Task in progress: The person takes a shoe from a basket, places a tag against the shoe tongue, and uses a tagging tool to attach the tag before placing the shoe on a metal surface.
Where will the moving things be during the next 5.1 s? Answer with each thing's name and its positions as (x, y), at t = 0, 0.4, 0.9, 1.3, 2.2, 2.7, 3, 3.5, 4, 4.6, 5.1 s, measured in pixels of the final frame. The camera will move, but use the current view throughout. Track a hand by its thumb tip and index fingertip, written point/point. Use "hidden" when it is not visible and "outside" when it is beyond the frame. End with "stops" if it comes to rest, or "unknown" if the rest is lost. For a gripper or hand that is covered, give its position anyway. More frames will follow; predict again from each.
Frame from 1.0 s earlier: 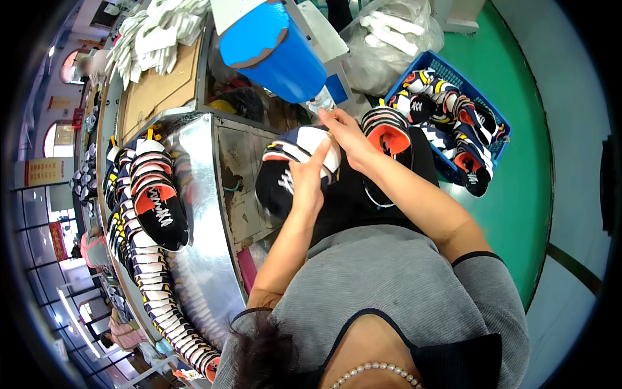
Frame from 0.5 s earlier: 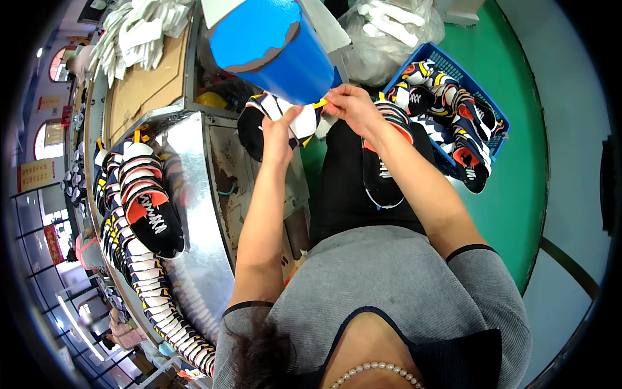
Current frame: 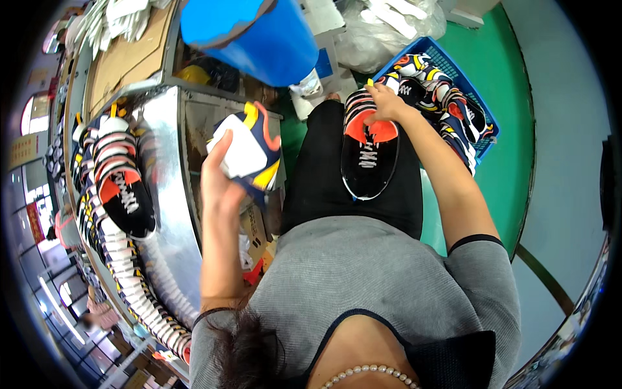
black sneaker upper with white laces: (245, 151) (147, 270) (132, 217) (134, 220) (134, 220) (134, 220) (134, 220) (134, 220) (134, 220) hidden hidden
black sneaker upper with white laces: (369, 151) (371, 145) (356, 179) (330, 176) (245, 110) (257, 105) (274, 163) (262, 99) (191, 220) (137, 227) (141, 248)
black sneaker upper with white laces: hidden hidden hidden (360, 181) (360, 181) (360, 181) (360, 181) (360, 181) (366, 158) (347, 159) (305, 197)
left hand: (224, 136)/(239, 125) (134, 241)/(130, 236) (119, 172)/(124, 176) (255, 247)/(277, 198) (280, 96)/(279, 93) (245, 85)/(260, 81) (274, 136)/(280, 128) (277, 77)/(279, 70) (172, 224)/(174, 196) (128, 186)/(119, 186) (290, 147)/(314, 133)
right hand: (366, 120)/(365, 84) (379, 109)/(369, 82) (368, 146)/(367, 124) (367, 124)/(378, 96) (302, 97)/(305, 94) (330, 70)/(329, 77) (303, 104)/(299, 102) (312, 75)/(313, 81) (369, 132)/(366, 111) (379, 106)/(400, 84) (309, 145)/(358, 85)

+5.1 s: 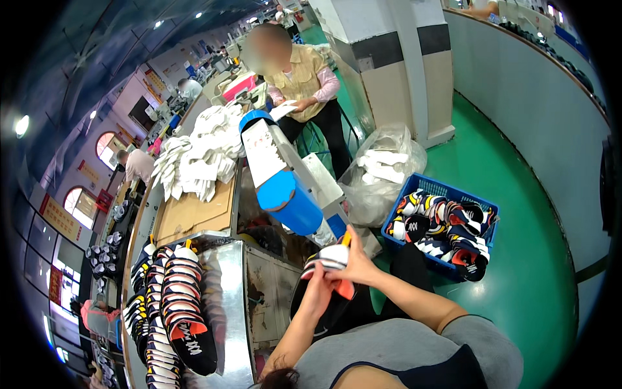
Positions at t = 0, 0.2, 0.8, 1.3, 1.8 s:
black sneaker upper with white laces: (324, 282) (338, 267) (294, 266) (308, 248) (295, 277)
left hand: (318, 268)/(333, 262) (340, 253)/(348, 249) (322, 257)/(322, 257) (307, 233)/(314, 230) (324, 260)/(322, 257)
right hand: (331, 270)/(353, 227) (359, 239)/(364, 227) (332, 245)/(333, 244) (329, 225)/(332, 229) (324, 239)/(328, 243)

